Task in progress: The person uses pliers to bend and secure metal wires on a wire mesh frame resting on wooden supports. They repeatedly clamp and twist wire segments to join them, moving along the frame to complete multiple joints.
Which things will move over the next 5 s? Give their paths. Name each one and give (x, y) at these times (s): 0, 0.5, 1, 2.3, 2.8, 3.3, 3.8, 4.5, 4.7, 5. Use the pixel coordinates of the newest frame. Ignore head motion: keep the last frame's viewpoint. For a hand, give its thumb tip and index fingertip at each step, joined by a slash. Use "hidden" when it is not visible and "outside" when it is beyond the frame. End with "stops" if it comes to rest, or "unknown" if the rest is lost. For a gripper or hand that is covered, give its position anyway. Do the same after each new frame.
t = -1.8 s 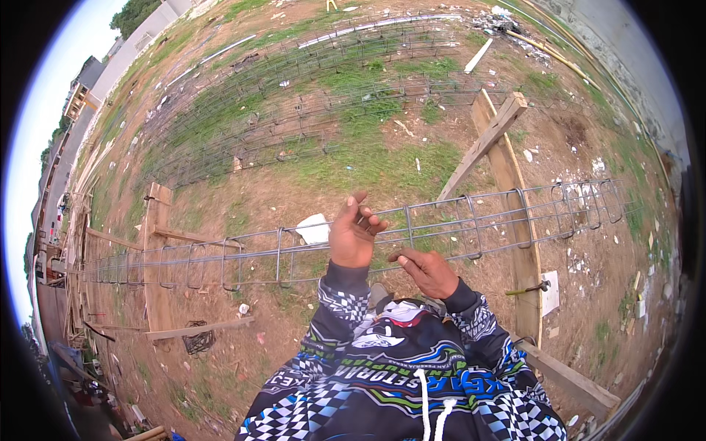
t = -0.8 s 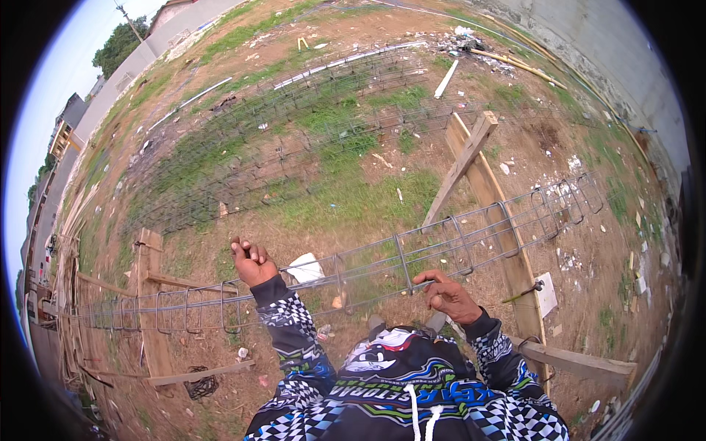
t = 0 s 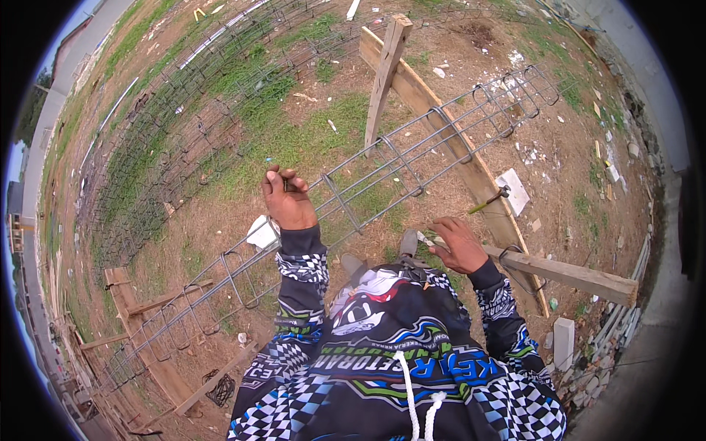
thin metal tie wire: (279, 179) (414, 221) (445, 179) (466, 182) (463, 177) (474, 158) (472, 161) (471, 159) stops
left hand: (267, 174)/(273, 166) (404, 195)/(411, 196) (440, 169)/(433, 165) (467, 176)/(471, 165) (468, 162)/(460, 173) (471, 160)/(464, 171) stops
right hand: (431, 240)/(428, 225) (423, 233)/(417, 233) (455, 194)/(454, 193) (462, 190)/(456, 189) (465, 189)/(459, 187) (484, 147)/(484, 149) (478, 144)/(480, 144) (479, 152)/(479, 151) (477, 149)/(480, 151) (467, 143)/(473, 144)

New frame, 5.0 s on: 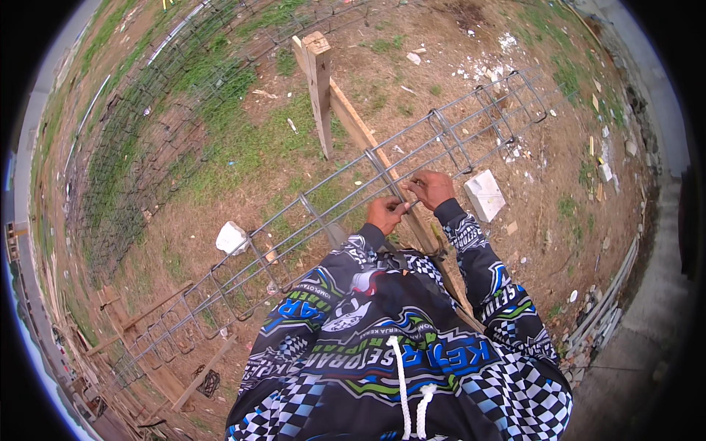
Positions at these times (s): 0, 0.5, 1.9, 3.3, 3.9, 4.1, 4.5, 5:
pliers with yellow-green handles: (438, 248) (438, 248) (435, 239) (517, 276) (460, 230) (451, 227) (442, 222) (454, 230)
thin metal tie wire: (408, 198) (407, 199) (403, 215) (407, 209) (410, 208) stops
right hand: (406, 186)/(415, 183) (411, 196)/(424, 193) (415, 261)/(417, 255) (546, 287)/(549, 270) (458, 251)/(457, 223) (461, 246)/(445, 216) (459, 239)/(446, 217) (449, 245)/(456, 239)

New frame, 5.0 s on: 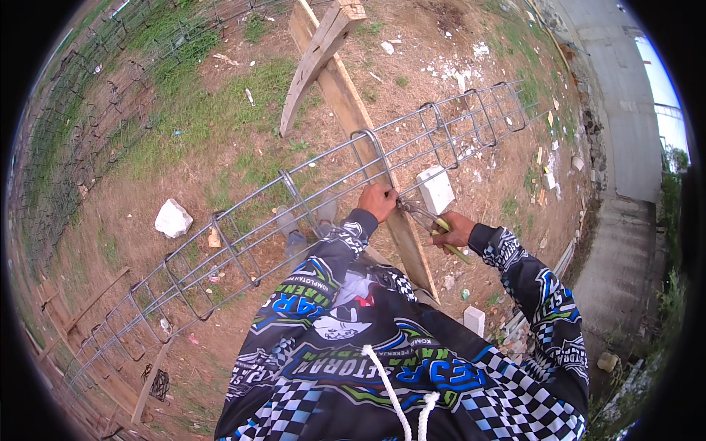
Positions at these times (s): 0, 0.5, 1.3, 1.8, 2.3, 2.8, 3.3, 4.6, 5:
pliers with yellow-green handles: (430, 223) (430, 212) (431, 208) (438, 208) (438, 205) (439, 202) (439, 202) (453, 188) (446, 183)
left hand: (398, 189)/(389, 196) (397, 191)/(390, 197) (397, 182)/(391, 194) (399, 191)/(394, 186) (418, 220)/(429, 188) (429, 227)/(427, 206) (428, 222)/(432, 202) (447, 213)/(441, 205) (443, 205)/(443, 189)
right hand: (431, 237)/(436, 232) (450, 231)/(449, 204) (442, 221)/(449, 211) (439, 205)/(449, 216) (450, 222)/(457, 217) (450, 220)/(459, 214) (450, 220)/(454, 213) (474, 181)/(468, 172) (462, 166)/(460, 155)

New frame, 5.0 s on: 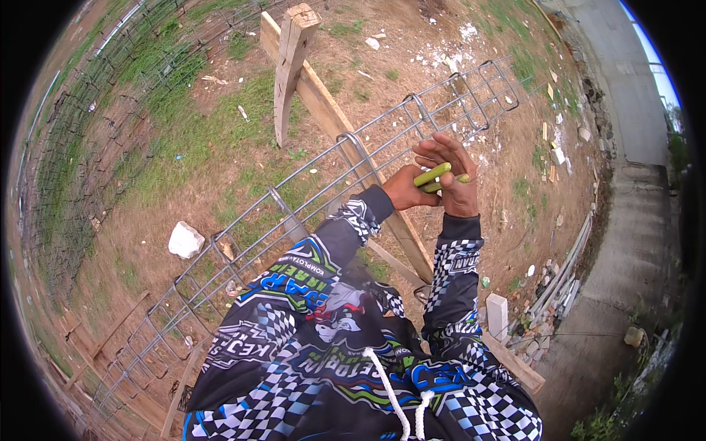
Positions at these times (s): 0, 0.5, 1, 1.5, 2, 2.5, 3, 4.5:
pliers with yellow-green handles: (434, 180) (436, 201) (439, 182) (431, 163) (433, 184) (424, 165) (422, 209) (394, 121)
left hand: (436, 203)/(436, 186) (439, 210)/(438, 185) (439, 210)/(444, 193) (450, 159)/(426, 153) (436, 207)/(439, 171) (425, 192)/(426, 185) (412, 198)/(412, 206) (313, 181)/(324, 190)
right hand: (441, 162)/(442, 150) (467, 177)/(456, 183) (452, 183)/(442, 166) (425, 151)/(433, 164) (468, 157)/(462, 164) (428, 142)/(437, 128) (461, 203)/(457, 169) (381, 113)/(398, 103)

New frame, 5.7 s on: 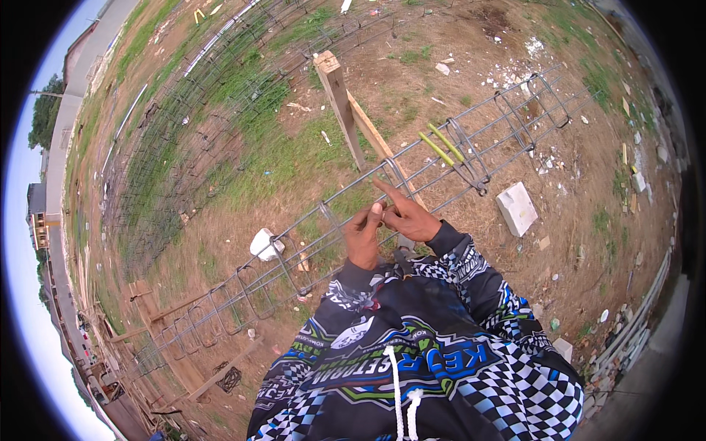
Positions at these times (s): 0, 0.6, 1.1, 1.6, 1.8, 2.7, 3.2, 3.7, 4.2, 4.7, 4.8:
thin metal tie wire: (381, 205) (367, 241) (376, 178) (394, 171) (393, 169) (389, 168) (389, 172) (387, 155) (390, 154) stops
left hand: (376, 207)/(383, 206) (362, 244)/(366, 247) (364, 185)/(359, 183) (395, 157)/(384, 175) (395, 152)/(390, 173) (390, 152)/(383, 174) (392, 158)/(379, 172) (387, 156)/(379, 169) (387, 155)/(383, 174) stops
right hand: (380, 215)/(375, 183) (369, 248)/(370, 247) (398, 183)/(402, 180) (402, 191)/(400, 186) (399, 191)/(398, 186) (391, 189)/(394, 187) (391, 191)/(397, 189) (398, 156)/(399, 152) (395, 152)/(403, 144) stops

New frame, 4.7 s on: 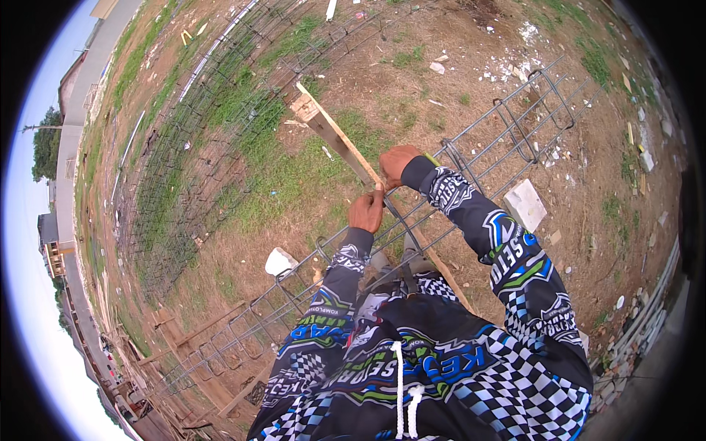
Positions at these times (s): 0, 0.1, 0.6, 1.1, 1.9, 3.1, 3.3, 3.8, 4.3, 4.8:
pliers with yellow-green handles: (434, 161) (434, 161) (434, 161) (434, 161) (434, 161) (434, 161) (438, 195) (467, 182) (404, 158) (398, 155)
thin metal tie wire: (383, 187) (388, 189) (387, 190) (392, 194) (393, 195) (396, 200) (394, 193) (388, 194) (385, 196) (379, 193)
left hand: (381, 188)/(380, 205) (387, 190)/(378, 208) (387, 192)/(382, 204) (387, 190)/(382, 204) (388, 196)/(381, 189) (393, 198)/(390, 195) (393, 193)/(388, 193) (390, 197)/(382, 189) (392, 199)/(378, 189) (375, 189)/(373, 183)
right hand: (392, 185)/(395, 172) (391, 185)/(396, 173) (398, 195)/(393, 185) (416, 204)/(409, 193) (418, 205)/(425, 203) (406, 206)/(409, 211) (423, 190)/(431, 183) (465, 168)/(466, 160) (411, 146)/(415, 113) (403, 136)/(408, 109)

